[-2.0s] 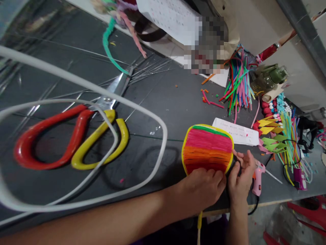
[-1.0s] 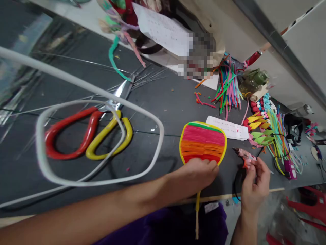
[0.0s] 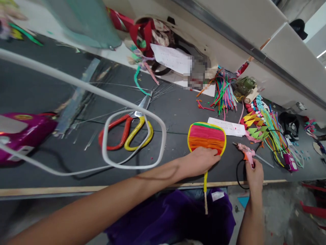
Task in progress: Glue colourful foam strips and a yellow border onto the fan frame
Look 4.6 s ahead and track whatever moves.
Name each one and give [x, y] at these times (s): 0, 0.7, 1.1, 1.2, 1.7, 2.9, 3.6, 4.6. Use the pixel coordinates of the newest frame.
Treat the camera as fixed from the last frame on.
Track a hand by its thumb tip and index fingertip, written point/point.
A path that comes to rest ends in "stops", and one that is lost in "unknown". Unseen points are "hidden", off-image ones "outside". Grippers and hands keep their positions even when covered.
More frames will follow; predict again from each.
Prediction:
pink hot glue gun: [248, 153] [244, 158] [235, 159] [232, 159] [228, 155] [229, 156] [229, 157] [238, 134]
right hand: [247, 160]/[250, 160] [242, 165]/[251, 161] [232, 167]/[235, 158] [232, 167]/[234, 157] [228, 163]/[230, 153] [228, 162]/[230, 152] [229, 164]/[229, 152] [237, 137]/[237, 137]

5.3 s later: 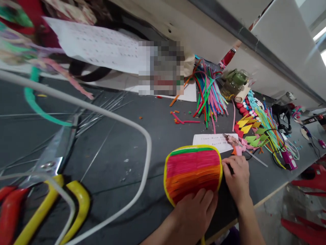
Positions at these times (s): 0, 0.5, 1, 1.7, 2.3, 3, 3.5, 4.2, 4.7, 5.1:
left hand: [208, 205]/[214, 193] [206, 203]/[215, 193] [202, 203]/[214, 194] [200, 202]/[213, 193] [202, 204]/[215, 193] [201, 205]/[215, 194] [202, 204]/[214, 194] [203, 204]/[214, 194] [204, 203]/[214, 194] [208, 201]/[215, 195]

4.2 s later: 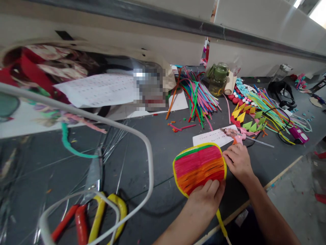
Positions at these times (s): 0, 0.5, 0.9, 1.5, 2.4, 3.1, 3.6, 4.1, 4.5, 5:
colourful striped fan with yellow border: [200, 169] [200, 169] [200, 169] [201, 167] [205, 169] [205, 170] [205, 170] [206, 168] [208, 171] [205, 171]
left hand: [215, 191]/[223, 181] [215, 190]/[223, 181] [217, 188]/[223, 182] [216, 191]/[224, 181] [221, 199]/[225, 195] [221, 200]/[225, 197] [221, 203]/[223, 202] [220, 202]/[223, 204] [218, 202]/[223, 204] [217, 203]/[222, 205]
right hand: [224, 154]/[223, 156] [225, 154]/[223, 156] [226, 155]/[224, 156] [225, 155]/[224, 157] [225, 154]/[224, 155] [225, 154]/[224, 155] [225, 154]/[224, 155] [225, 154]/[224, 156] [229, 158]/[227, 158] [230, 168]/[228, 169]

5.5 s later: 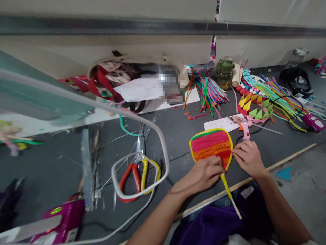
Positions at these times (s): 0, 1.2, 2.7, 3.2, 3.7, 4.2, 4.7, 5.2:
pink hot glue gun: [244, 126] [244, 126] [244, 126] [245, 125] [265, 130] [268, 178] [254, 184] [253, 179]
right hand: [234, 153]/[231, 153] [230, 170]/[225, 174] [264, 145]/[261, 146] [243, 131]/[246, 131] [256, 138]/[260, 132] [259, 189]/[255, 186] [247, 193]/[257, 210] [246, 188]/[251, 199]

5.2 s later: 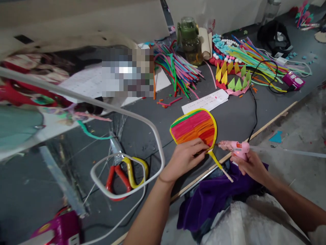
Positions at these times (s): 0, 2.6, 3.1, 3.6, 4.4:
pink hot glue gun: [236, 148] [235, 152] [235, 153] [233, 155] [230, 158]
right hand: [231, 157]/[238, 165] [231, 161]/[225, 160] [230, 161]/[224, 155] [227, 164]/[220, 152] [226, 166]/[217, 154]

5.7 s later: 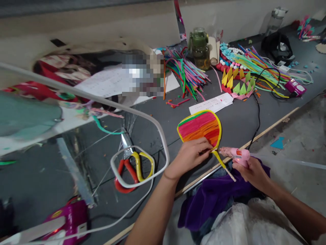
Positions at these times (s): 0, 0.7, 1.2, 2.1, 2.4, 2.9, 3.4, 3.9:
pink hot glue gun: [237, 155] [236, 105] [235, 106] stops
right hand: [234, 163]/[236, 171] [233, 108]/[235, 110] [237, 112]/[234, 109] [221, 142]/[217, 147] [220, 143]/[216, 147] [220, 143]/[216, 147] [221, 143]/[215, 148] [223, 138]/[219, 141]

